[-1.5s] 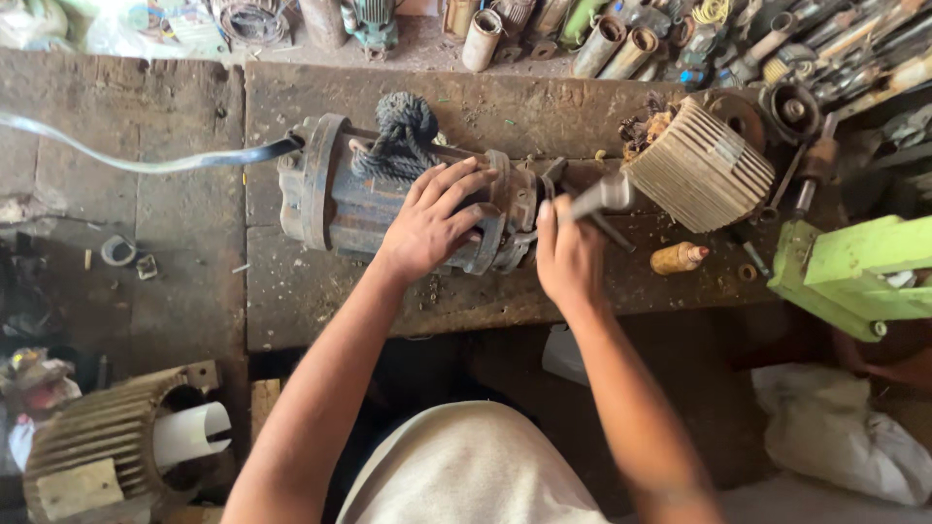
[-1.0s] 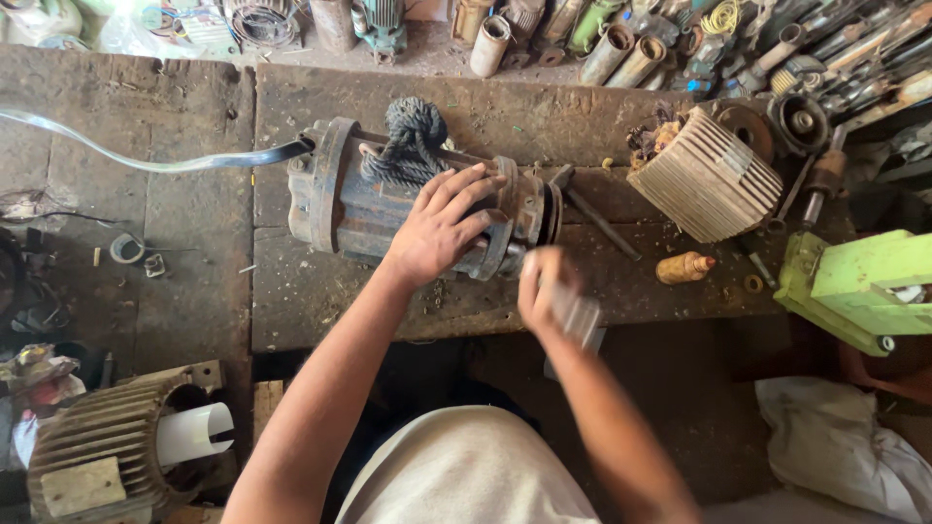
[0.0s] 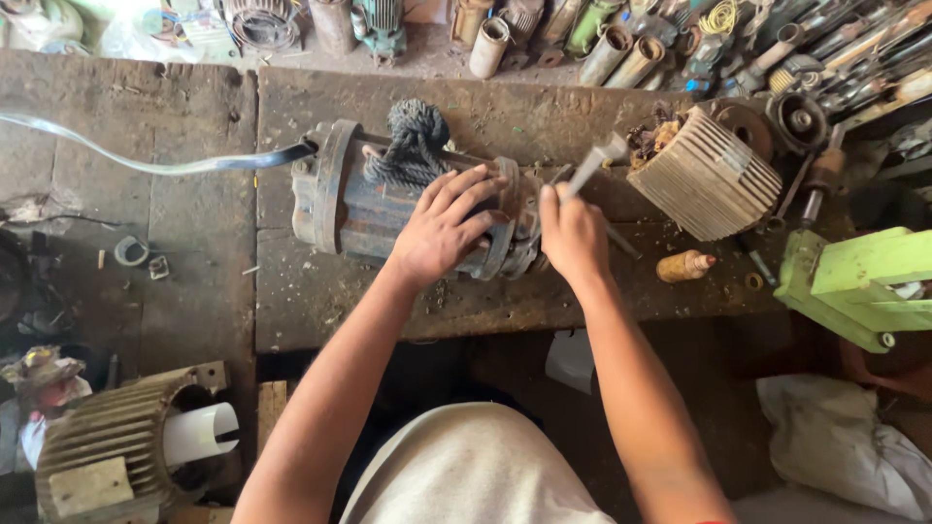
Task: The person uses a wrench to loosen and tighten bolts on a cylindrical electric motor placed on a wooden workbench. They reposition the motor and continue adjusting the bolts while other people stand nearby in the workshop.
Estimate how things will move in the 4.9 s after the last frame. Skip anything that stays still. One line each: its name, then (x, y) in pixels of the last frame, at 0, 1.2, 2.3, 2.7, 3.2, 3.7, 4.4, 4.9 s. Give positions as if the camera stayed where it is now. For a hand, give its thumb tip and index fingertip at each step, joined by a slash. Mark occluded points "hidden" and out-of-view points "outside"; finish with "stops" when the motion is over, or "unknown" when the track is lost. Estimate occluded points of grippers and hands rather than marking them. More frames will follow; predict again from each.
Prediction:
silver ring wrench: (568, 192) (547, 319) (568, 186) (532, 321) (564, 274) (580, 231) (564, 273) (565, 184)
left hand: (482, 249)/(498, 220) (484, 246)/(498, 221) (483, 246)/(498, 222) (480, 242)/(495, 218) (482, 242)/(483, 148) stops
right hand: (548, 183)/(552, 202) (528, 280)/(533, 285) (548, 169)/(548, 202) (525, 283)/(522, 281) (550, 225)/(541, 249) (571, 191)/(558, 227) (583, 264)/(548, 263) (564, 109)/(565, 155)

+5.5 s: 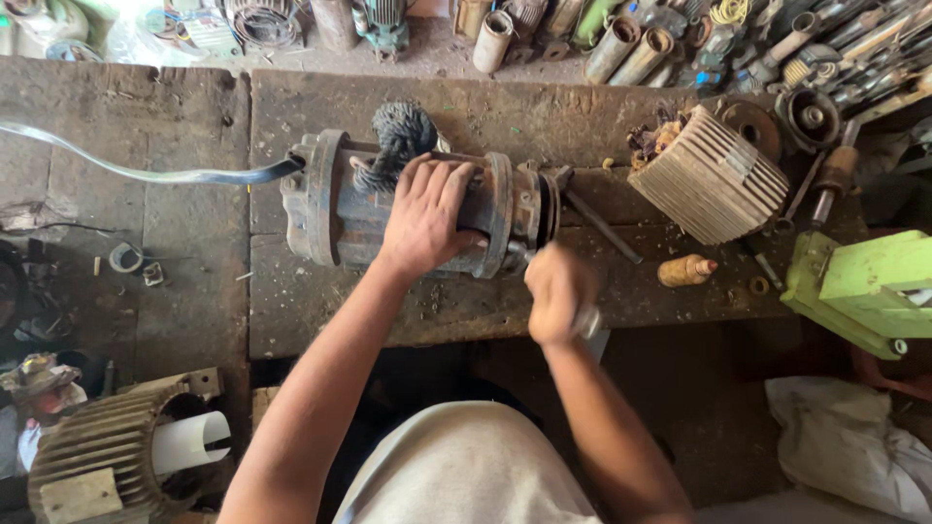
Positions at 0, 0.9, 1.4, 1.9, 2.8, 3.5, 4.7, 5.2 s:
silver ring wrench: (556, 288) (551, 290) (537, 163) (569, 280) (529, 314) (550, 300) (546, 307) (527, 326)
right hand: (561, 264)/(547, 290) (561, 288)/(542, 299) (496, 130)/(516, 160) (573, 290)/(557, 295) (514, 339)/(521, 323) (548, 288)/(545, 313) (536, 327)/(536, 327) (508, 339)/(516, 339)

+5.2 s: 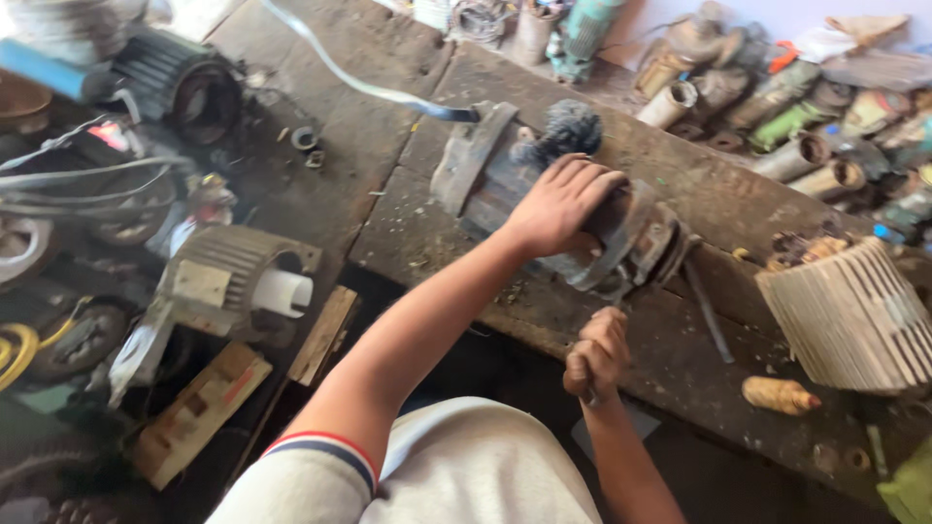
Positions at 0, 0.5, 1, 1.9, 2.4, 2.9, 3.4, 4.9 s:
silver ring wrench: (601, 346) (597, 353) (652, 339) (615, 353) (596, 338) (612, 342) (616, 342) (690, 215)
left hand: (594, 255)/(622, 173) (592, 254)/(622, 172) (594, 256)/(625, 172) (589, 255)/(618, 175) (589, 257)/(615, 176) (591, 257)/(617, 175) (591, 257)/(617, 175) (466, 145)/(419, 124)
right hand: (579, 348)/(584, 355) (573, 344)/(577, 351) (678, 347)/(652, 355) (612, 342)/(612, 332) (584, 333)/(589, 325) (598, 336)/(601, 330) (615, 350)/(604, 368) (693, 207)/(675, 206)

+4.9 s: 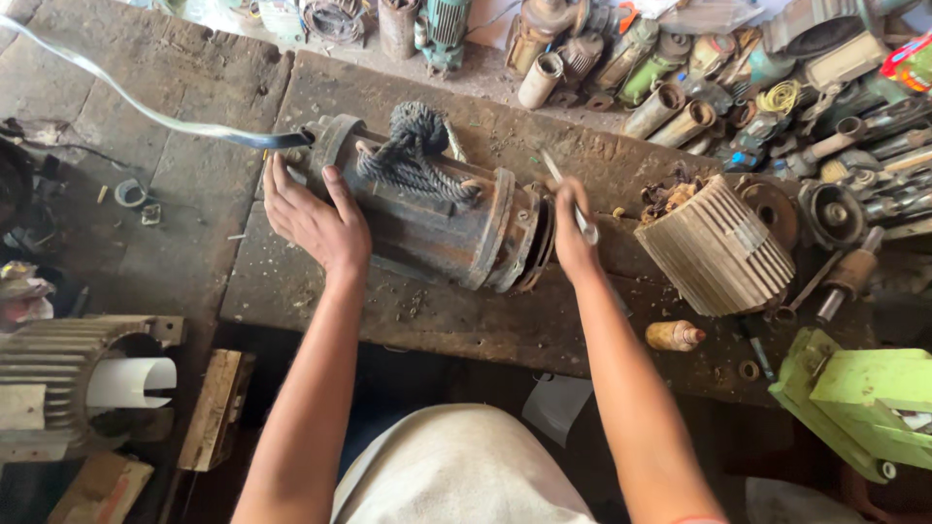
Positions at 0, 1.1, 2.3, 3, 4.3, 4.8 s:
rusty cylindrical electric motor with rope and cable: (419, 207) (380, 188) (407, 197) (395, 186) (397, 156) (401, 167)
silver ring wrench: (568, 196) (510, 295) (433, 295) (426, 283) hidden hidden
left hand: (329, 171)/(273, 157) (330, 175)/(323, 158) (421, 223)/(376, 215) (414, 210)/(374, 201) (421, 205)/(415, 188) (423, 212)/(409, 193)
right hand: (567, 190)/(553, 190) (494, 352)/(505, 288) (429, 271)/(419, 272) (425, 257)/(418, 255) unknown

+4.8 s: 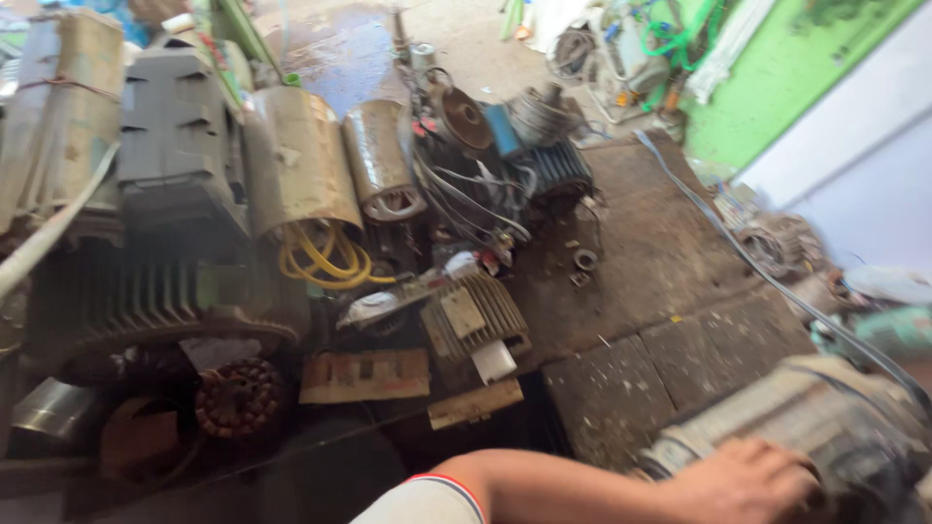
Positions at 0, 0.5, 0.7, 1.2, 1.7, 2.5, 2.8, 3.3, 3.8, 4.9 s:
rusty cylindrical electric motor with rope and cable: (786, 448) (762, 465) (764, 475) stops
left hand: (791, 519)/(795, 488) outside outside outside outside outside outside outside outside outside
right hand: (682, 510)/(692, 488) outside outside outside outside outside outside outside outside outside

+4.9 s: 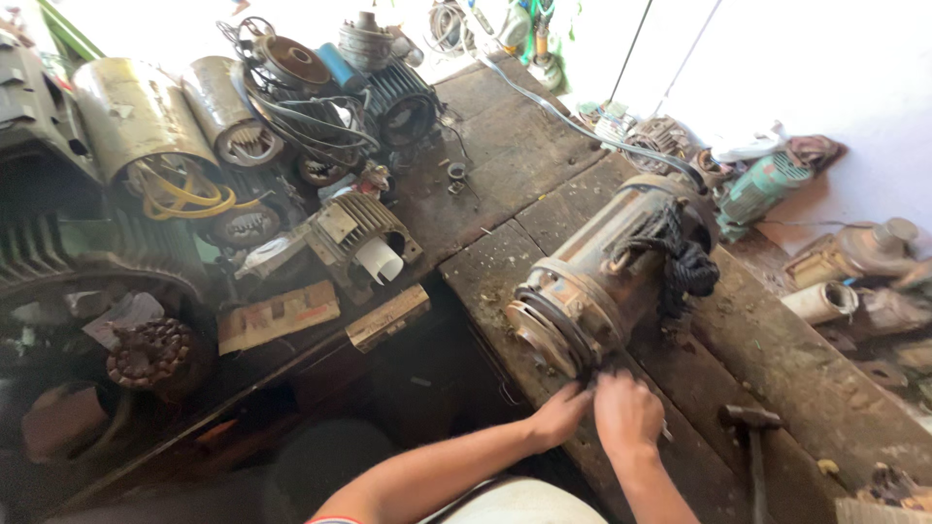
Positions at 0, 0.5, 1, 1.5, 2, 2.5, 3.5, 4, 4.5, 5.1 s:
silver ring wrench: (629, 403) (603, 407) (625, 398) (598, 398) (626, 403) (605, 400) (625, 414) (599, 401) (633, 407) (628, 419)
right hand: (607, 387)/(615, 393) (608, 409)/(606, 388) (607, 394)/(607, 393) (598, 411)/(598, 390) (604, 391)/(609, 394) (606, 412)/(605, 393) (604, 403)/(601, 384) (600, 402)/(600, 377) (616, 388)/(620, 388) (615, 413)/(614, 390)

